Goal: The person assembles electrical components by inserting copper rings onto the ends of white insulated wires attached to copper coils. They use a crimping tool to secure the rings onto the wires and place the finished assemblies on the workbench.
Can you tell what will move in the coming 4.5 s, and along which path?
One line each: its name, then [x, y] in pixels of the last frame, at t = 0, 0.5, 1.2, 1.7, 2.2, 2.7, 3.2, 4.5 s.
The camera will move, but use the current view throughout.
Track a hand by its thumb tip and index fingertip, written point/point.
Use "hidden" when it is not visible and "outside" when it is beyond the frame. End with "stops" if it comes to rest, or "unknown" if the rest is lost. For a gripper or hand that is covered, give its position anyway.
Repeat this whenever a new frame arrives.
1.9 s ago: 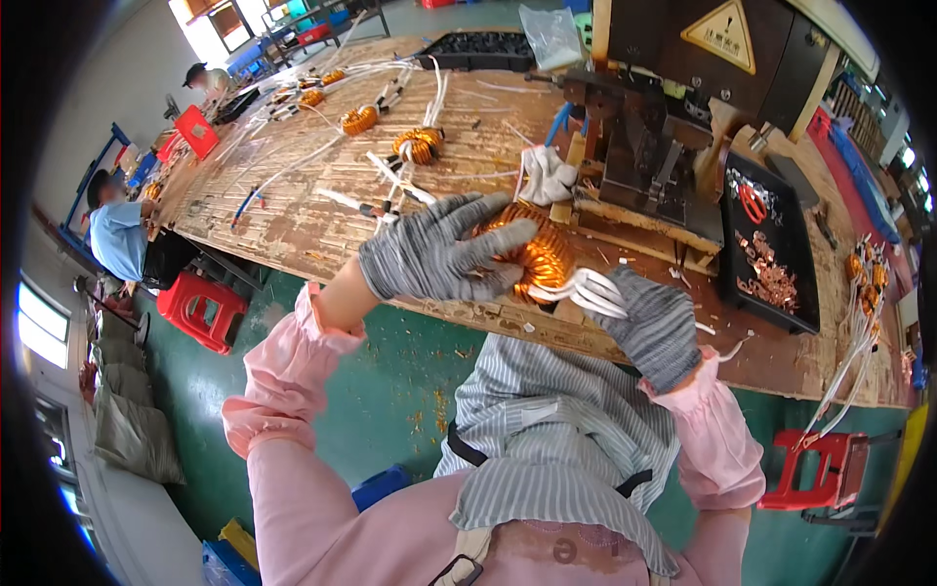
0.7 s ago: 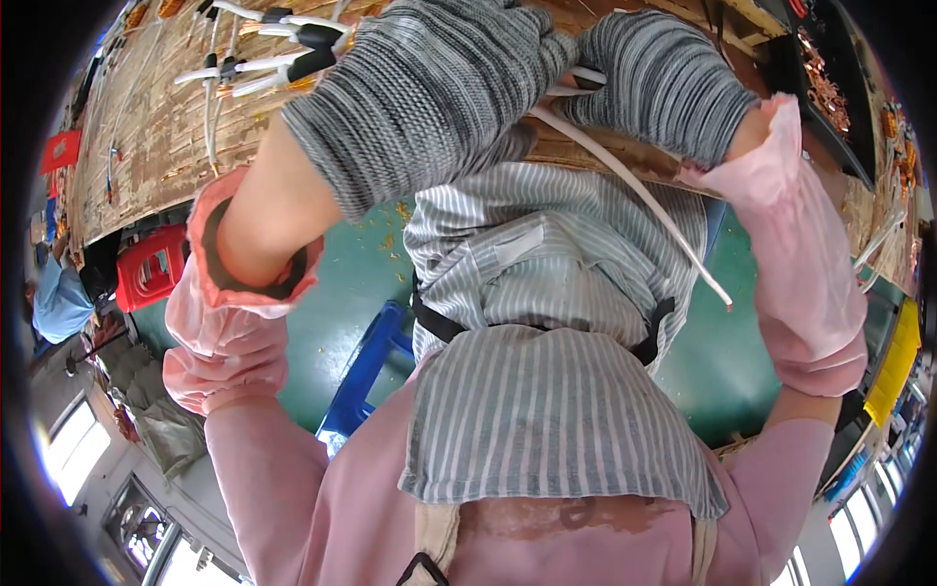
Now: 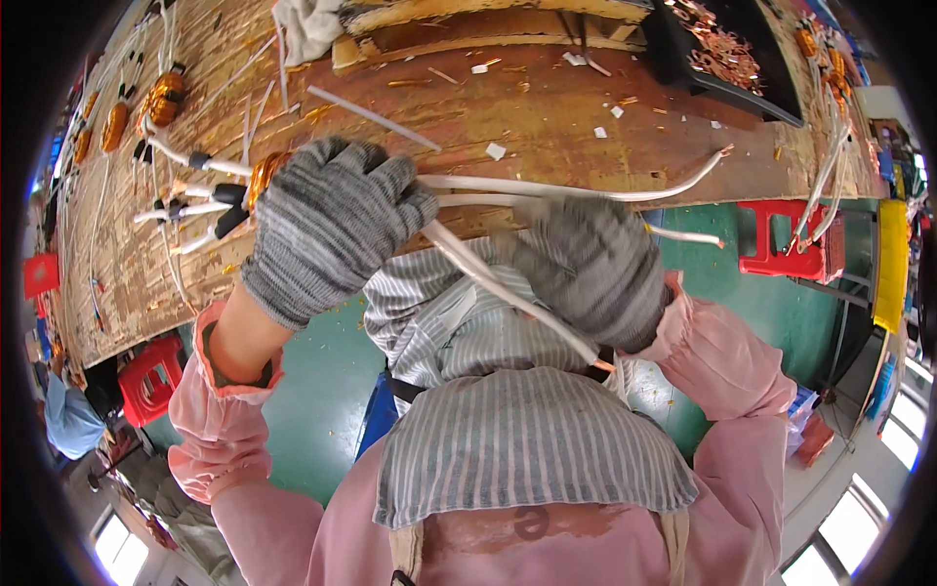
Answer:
copper coil with white wires: [268, 179] [352, 181] [149, 189] [187, 143] [178, 133] [173, 121] [181, 112] [168, 140]
copper ring terminal: hidden hidden hidden hidden hidden hidden [646, 135] [596, 137]
left hand: [395, 222]/[402, 198] [342, 225]/[367, 140] [115, 219]/[111, 149] [208, 177]/[204, 83] [506, 140]/[511, 111] [491, 114]/[492, 85] [567, 143]/[581, 110] [507, 152]/[493, 108]
right hand: [538, 274]/[508, 236] [672, 210]/[684, 188] [608, 139]/[616, 124] [538, 129]/[553, 126] [598, 149]/[606, 148] [670, 10]/outside [662, 148]/[643, 130] [610, 145]/[600, 124]

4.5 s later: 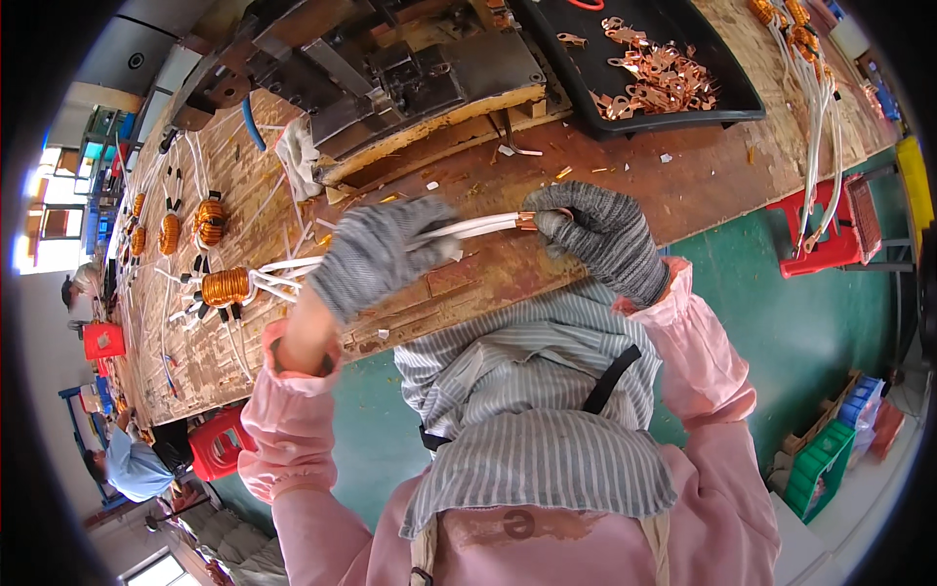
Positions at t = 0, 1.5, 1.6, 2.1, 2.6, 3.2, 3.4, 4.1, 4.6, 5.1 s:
copper coil with white wires: [225, 287] [190, 306] [190, 303] [174, 318] [231, 261] [234, 258] [236, 261] [184, 306] [213, 336] [228, 326]
copper ring terminal: [533, 220] [412, 131] [410, 120] [400, 103] [390, 86] [399, 81] [402, 82] [427, 147] hidden hidden
left hand: [459, 254]/[447, 217] [320, 183]/[323, 152] [318, 172]/[323, 143] [301, 158]/[311, 134] [287, 147]/[296, 125] [291, 146]/[296, 127] [290, 149]/[296, 127] [306, 198]/[312, 168] [393, 299]/[398, 266] [265, 343]/[239, 310]
right hand: [545, 224]/[536, 206] [423, 130]/[418, 114] [421, 120]/[419, 100] [431, 86]/[421, 80] [408, 67]/[399, 67] [412, 62]/[409, 60] [444, 37]/[439, 36] [499, 90]/[486, 98] [503, 254]/[501, 251] [522, 249]/[529, 251]

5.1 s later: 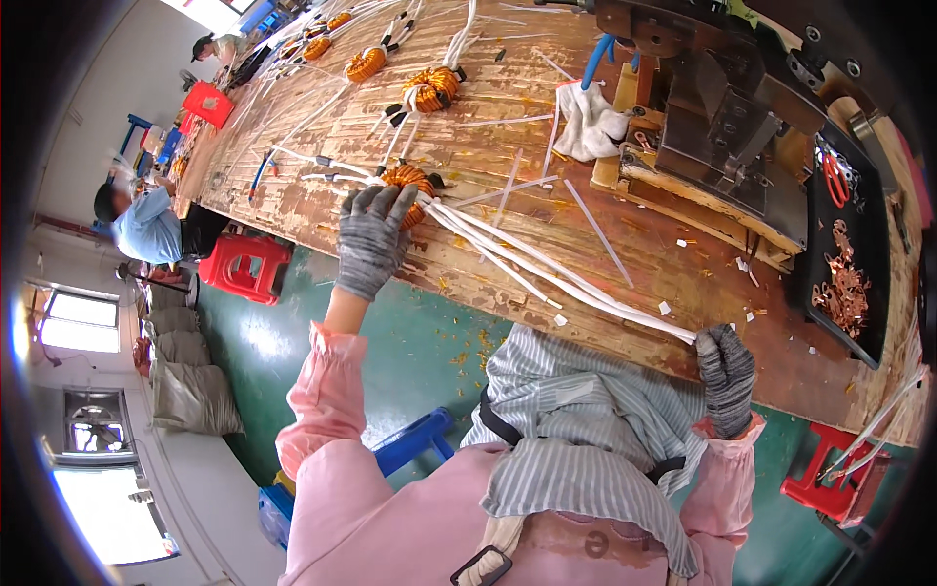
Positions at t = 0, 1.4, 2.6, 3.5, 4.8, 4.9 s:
copper coil with white wires: [404, 193] [737, 454] hidden hidden hidden hidden
copper coil with white wires: [432, 89] [432, 89] [432, 89] [404, 191] [314, 361] [314, 369]
left hand: [405, 232]/[412, 186] [732, 509]/[787, 420] [497, 171]/[495, 166] [388, 232]/[369, 201] [338, 350]/[295, 348] [343, 365]/[295, 370]
right hand: [703, 340]/[700, 343] [685, 464]/[739, 378] [886, 407]/[889, 395] [821, 383]/[827, 380] [577, 314]/[539, 253] [648, 280]/[627, 211]

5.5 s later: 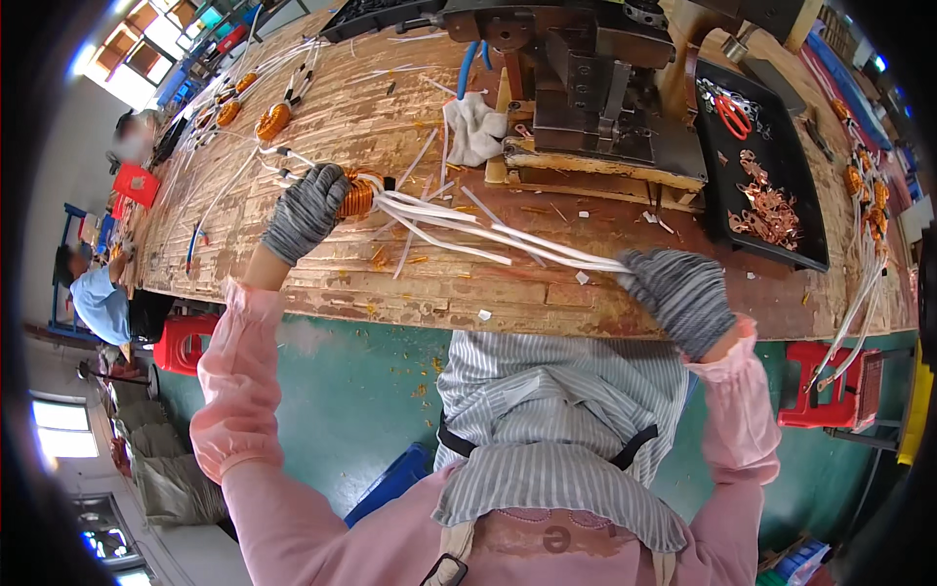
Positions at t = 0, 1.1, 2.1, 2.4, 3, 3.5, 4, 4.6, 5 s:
copper coil with white wires: [351, 198] [366, 190] [441, 168] [416, 177] [487, 237] [450, 221] [435, 219] [424, 219] [413, 218]
copper ring terminal: hidden hidden hidden hidden hidden [738, 223] [632, 285] [628, 289] [624, 291]
left hand: [337, 205]/[345, 181] [446, 243]/[450, 207] [553, 275]/[580, 253] [524, 275]/[545, 247] [568, 254]/[589, 244] [600, 280]/[625, 246] [595, 280]/[606, 266] [594, 289]/[606, 269] [588, 290]/[599, 271]
right hand: [628, 281]/[634, 262] [639, 240]/[637, 211] [607, 295]/[599, 275] [710, 235]/[698, 233] [751, 148]/[759, 143] [735, 230]/[730, 220] [649, 292]/[645, 284] [650, 295]/[637, 284] [635, 298]/[628, 288]

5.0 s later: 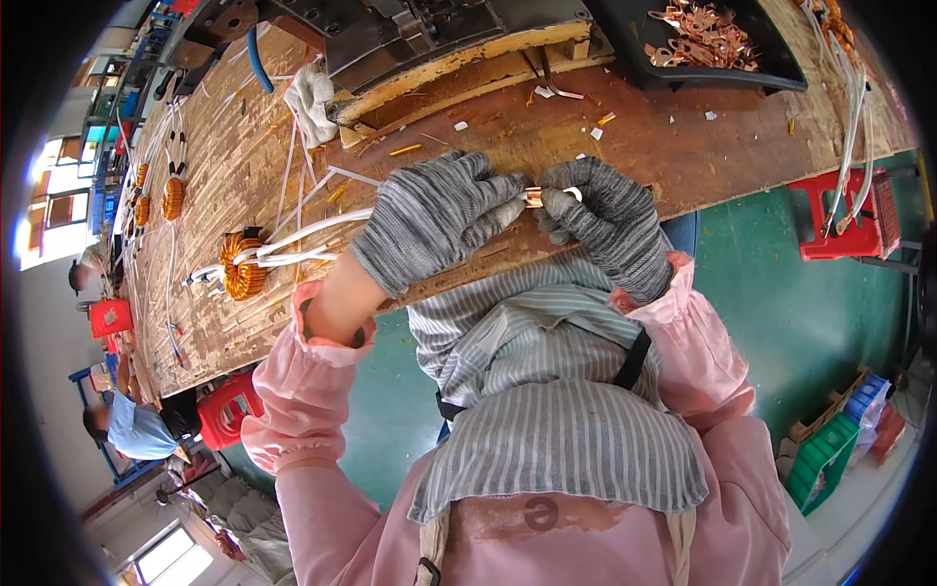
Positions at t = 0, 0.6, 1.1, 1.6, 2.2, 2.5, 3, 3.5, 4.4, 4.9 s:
copper coil with white wires: [243, 265] [235, 254] [206, 241] [200, 216] [196, 208] [193, 204] [253, 173] [253, 184] [286, 184] [219, 246]
copper ring terminal: [542, 196] [537, 167] [450, 81] [442, 55] [423, 28] [425, 23] [421, 17] [423, 36] [441, 77] [465, 180]
left hand: [498, 213]/[505, 184] [425, 190]/[423, 197] [341, 120]/[348, 120] [327, 105]/[330, 109] [316, 91]/[325, 91] [313, 90]/[324, 89] [302, 106]/[319, 88] [302, 98]/[319, 85] [311, 125]/[312, 122] [383, 207]/[386, 193]
right hand: [557, 200]/[547, 189] [545, 165]/[540, 154] [474, 77]/[466, 73] [473, 41]/[452, 38] [457, 3]/[441, 5] outside/[432, 4] outside outside outside [475, 179]/[465, 171]

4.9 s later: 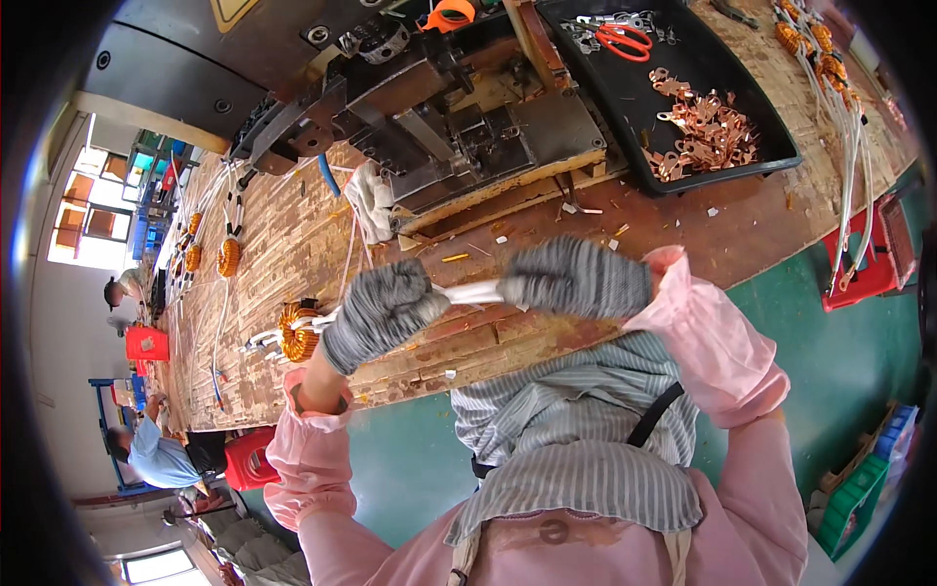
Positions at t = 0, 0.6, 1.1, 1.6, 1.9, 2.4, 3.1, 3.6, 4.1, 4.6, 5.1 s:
copper coil with white wires: [299, 331] [282, 359] [306, 328] [309, 342] [655, 380] [910, 225] hidden hidden hidden hidden hidden
copper coil with white wires: [228, 256] [228, 256] [228, 256] [228, 256] [228, 256] [228, 256] [228, 256] [228, 256] [228, 256] [220, 264] [218, 299]
copper ring terminal: [504, 295] [530, 426] [568, 402] [648, 424] [696, 434] [768, 446] hidden hidden hidden hidden hidden
left hand: [438, 312]/[440, 300] [511, 412]/[498, 387] [382, 405]/[379, 395] [366, 410]/[381, 393] [467, 401]/[470, 394] [554, 356]/[549, 349] [567, 360]/[557, 353] [410, 330]/[403, 312] [224, 313]/[219, 312] [232, 301]/[227, 301] [252, 325]/[249, 327]
right hand: [513, 295]/[504, 284] [505, 310]/[502, 287] [350, 340]/[361, 316] [376, 352]/[395, 333] [709, 431]/[699, 413] [886, 300]/[888, 264] [846, 68]/[845, 60] [758, 213]/[756, 190] [607, 276]/[623, 260] [602, 269]/[621, 256] [629, 272]/[629, 263]

